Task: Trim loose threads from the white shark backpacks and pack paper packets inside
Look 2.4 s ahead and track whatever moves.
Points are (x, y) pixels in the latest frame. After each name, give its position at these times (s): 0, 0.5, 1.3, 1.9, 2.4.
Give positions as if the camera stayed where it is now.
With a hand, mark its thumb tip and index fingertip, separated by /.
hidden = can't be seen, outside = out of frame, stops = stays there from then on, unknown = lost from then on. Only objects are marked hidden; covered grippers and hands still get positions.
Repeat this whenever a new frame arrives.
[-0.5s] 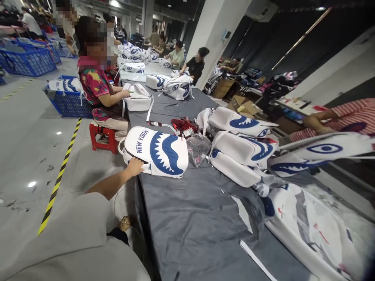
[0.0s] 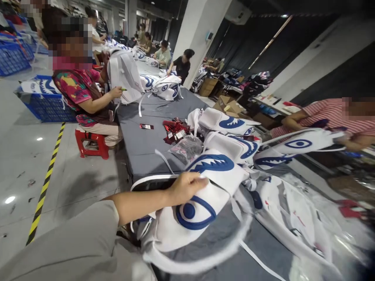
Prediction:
orange air blow gun: hidden outside (238, 254) outside outside
white shark backpack: (196, 199) (207, 249) (201, 245) (204, 242) (216, 251)
left hand: (209, 179)/(197, 188) (188, 207)/(182, 193) (176, 213)/(174, 223) outside outside

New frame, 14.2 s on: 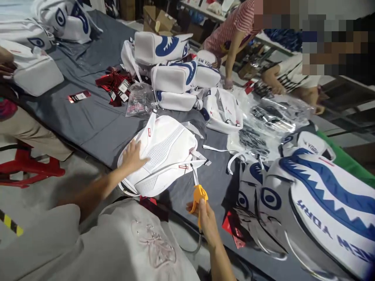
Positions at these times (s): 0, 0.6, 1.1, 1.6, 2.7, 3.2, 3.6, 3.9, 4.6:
orange air blow gun: (199, 197) (170, 156) (167, 146) (196, 165) (183, 214) (167, 203) (171, 194) (174, 198) (148, 217)
white shark backpack: (158, 155) (159, 154) (159, 153) (159, 150) (163, 154) (165, 152) (168, 156) (169, 150) (168, 151)
left hand: (144, 154)/(137, 140) (130, 148)/(138, 154) (136, 151)/(138, 157) (165, 188)/(168, 173) (132, 153)/(133, 155) (139, 148)/(148, 158) (143, 148)/(153, 163) (141, 147)/(150, 159) (149, 154)/(154, 158)
right hand: (201, 198)/(191, 203) (173, 147)/(177, 156) (166, 144)/(171, 152) (199, 160)/(208, 171) (184, 216)/(181, 217) (161, 200)/(165, 200) (168, 190)/(172, 192) (169, 200)/(173, 202) (145, 217)/(147, 221)

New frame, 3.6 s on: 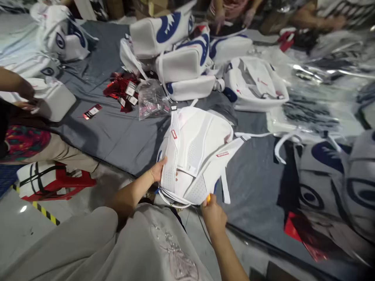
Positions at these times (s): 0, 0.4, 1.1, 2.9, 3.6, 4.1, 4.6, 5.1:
orange air blow gun: (208, 199) (214, 205) (187, 230) outside (258, 229) (252, 201) (217, 226) (227, 201)
white shark backpack: (195, 156) (195, 149) (195, 152) (261, 197) (246, 173) (247, 172) (239, 163) (270, 173)
left hand: (166, 153)/(179, 167) (162, 152)/(175, 162) (174, 159)/(179, 162) (259, 186)/(250, 186) (276, 194)/(269, 190) (276, 167)/(253, 168) (267, 155)/(246, 160) (279, 162)/(253, 161)
right hand: (204, 195)/(208, 196) (210, 209)/(213, 208) (185, 231)/(187, 234) outside/(252, 280) unknown

